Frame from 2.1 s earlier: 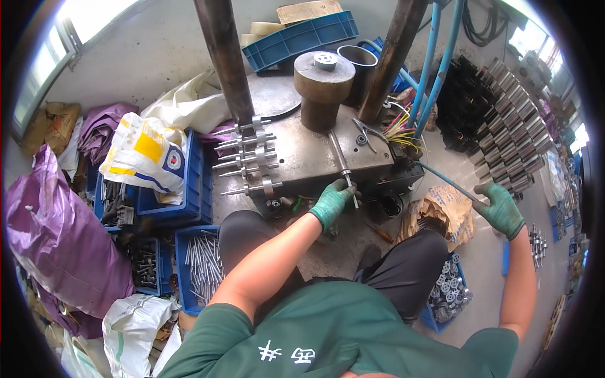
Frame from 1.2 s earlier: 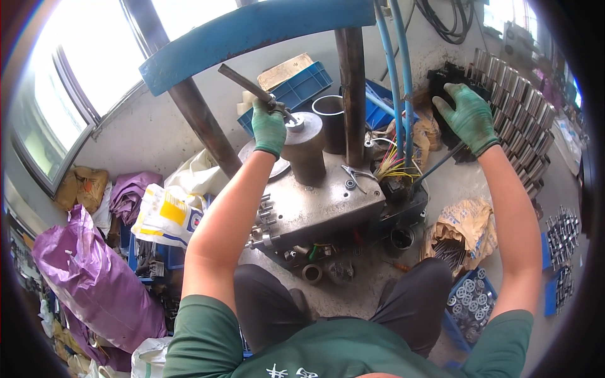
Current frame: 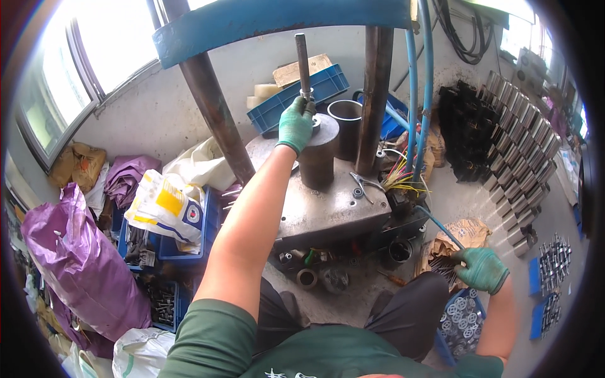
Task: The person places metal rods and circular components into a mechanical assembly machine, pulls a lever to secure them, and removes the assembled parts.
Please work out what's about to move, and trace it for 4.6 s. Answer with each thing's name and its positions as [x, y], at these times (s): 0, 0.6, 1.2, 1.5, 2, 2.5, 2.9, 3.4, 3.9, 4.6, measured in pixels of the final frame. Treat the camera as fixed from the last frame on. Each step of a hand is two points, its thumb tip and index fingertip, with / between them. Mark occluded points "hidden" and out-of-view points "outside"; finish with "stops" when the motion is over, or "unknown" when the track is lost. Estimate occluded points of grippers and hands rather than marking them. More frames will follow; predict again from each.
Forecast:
blue lever with ball knob: [441, 227] [442, 236] [442, 237] [445, 232] [445, 237] [445, 229] [446, 231] [458, 196] [459, 175] [463, 190]
steel sleeve tube: [302, 61] [309, 59] [310, 68] [310, 73] [311, 81] [310, 82] [311, 83] [310, 83] [327, 92] [336, 206]
steel shaft with bearing: [308, 102] [313, 100] [313, 103] [313, 106] hidden hidden hidden hidden hidden [347, 247]
round perforated metal rotor: [314, 123] [314, 123] [314, 123] [314, 123] [314, 123] [314, 123] [314, 123] [314, 123] [332, 184] [349, 252]
left hand: [313, 103]/[311, 102] [318, 103]/[315, 104] [318, 103]/[317, 104] [321, 103]/[317, 101] [315, 98]/[316, 100] [314, 101]/[316, 105] [314, 100]/[315, 107] [315, 100]/[313, 97] [322, 116]/[320, 105] [342, 224]/[351, 233]
right hand: [459, 268]/[457, 260] [454, 282]/[458, 282] [454, 281]/[459, 281] [462, 272]/[461, 267] [457, 282]/[458, 280] [469, 263]/[464, 255] [465, 273]/[460, 267] [488, 149]/[490, 140] [472, 111]/[475, 107] [483, 141]/[484, 137]

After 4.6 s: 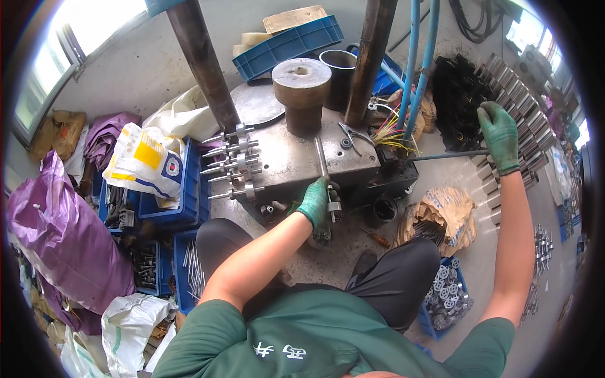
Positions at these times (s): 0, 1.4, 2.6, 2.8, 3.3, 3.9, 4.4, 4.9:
blue lever with ball knob: [456, 155] [446, 186] stops
steel shaft with bearing: [332, 200] [230, 125] [223, 123] stops
round perforated metal rotor: [334, 206] [240, 120] stops
bunch of steel rods: hidden hidden hidden hidden [201, 261] [173, 241] [275, 153] [298, 147]
left hand: [327, 176]/[336, 186] [202, 133]/[212, 133] [219, 273]/[201, 271] [219, 270]/[203, 270] [212, 261]/[205, 256] [189, 255]/[187, 251] [279, 170]/[263, 148] [303, 164]/[292, 148]
right hand: [482, 110]/[483, 106] [356, 203]/[348, 192] [368, 210]/[366, 202] [370, 212]/[367, 204] [367, 213]/[365, 205] [364, 215]/[361, 207] [357, 210]/[352, 201] [360, 208]/[356, 200]

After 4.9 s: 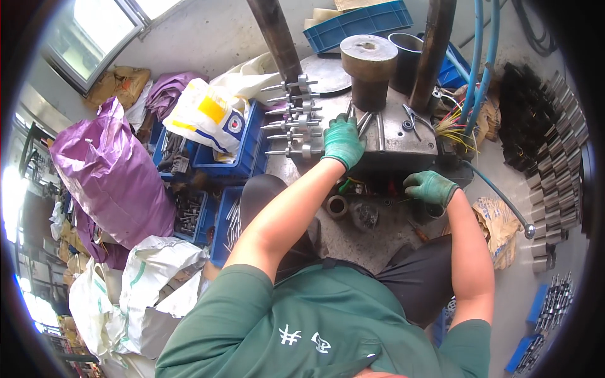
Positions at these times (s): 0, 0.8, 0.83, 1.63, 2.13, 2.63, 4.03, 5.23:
stack of small bearings: hidden hidden hidden hidden hidden hidden [391, 142] [375, 123]
translucent plastic wrapper: hidden hidden hidden hidden hidden hidden [391, 142] [375, 123]
left hand: [362, 139]/[353, 121] [221, 261]/[222, 261] [223, 271]/[224, 272] [258, 304]/[254, 301] [252, 329]/[251, 325] [243, 299]/[241, 295] [373, 124]/[378, 125] [350, 115]/[367, 122]
right hand: [409, 193]/[407, 185] [413, 199]/[408, 191] [413, 200]/[408, 193] [419, 195]/[417, 192] [418, 200]/[418, 193] [411, 202]/[411, 194] [404, 142]/[393, 136] [383, 118]/[392, 100]

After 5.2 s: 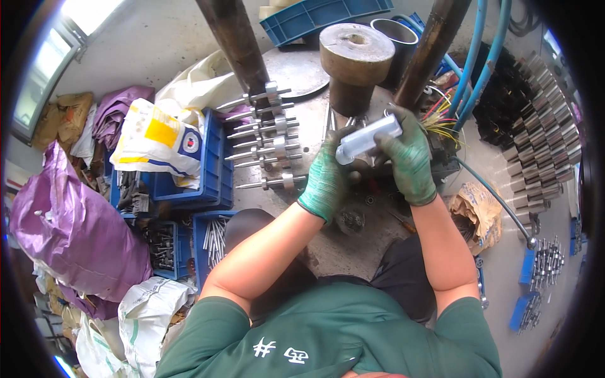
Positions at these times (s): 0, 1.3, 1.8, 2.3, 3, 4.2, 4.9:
stack of small bearings: [369, 138] hidden [404, 122] [383, 124] stops
translucent plastic wrapper: [369, 138] [298, 143] hidden hidden hidden hidden hidden
single steel rod: hidden hidden hidden [329, 124] [340, 131] [395, 181] [448, 183]
small ball bearing: hidden hidden hidden [402, 129] [393, 112] [404, 156] hidden
left hand: [336, 130]/[353, 132] [276, 159]/[271, 120] [91, 148]/[98, 140] [343, 171]/[339, 146] [353, 161]/[346, 137] [388, 209]/[395, 194] [380, 214]/[387, 202]
right hand: [382, 135]/[389, 109] [369, 165]/[362, 131] [398, 147]/[392, 128] [393, 128]/[395, 110] [393, 120]/[395, 106] [413, 150]/[397, 147] [449, 197]/[446, 186]

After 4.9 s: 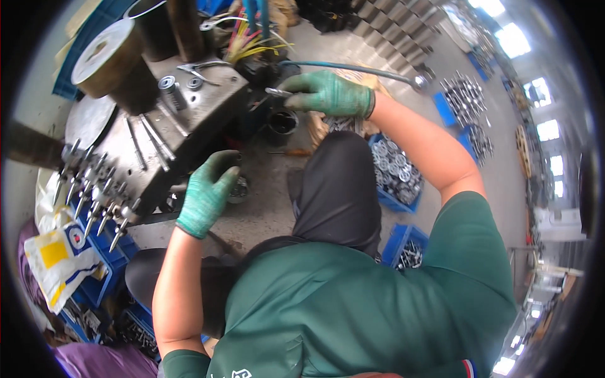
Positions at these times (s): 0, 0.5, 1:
left hand: [231, 172]/[233, 155] [242, 210]/[243, 187] [238, 220]/[235, 205]
right hand: [290, 105]/[284, 96] [401, 183]/[401, 177] [412, 206]/[414, 206]

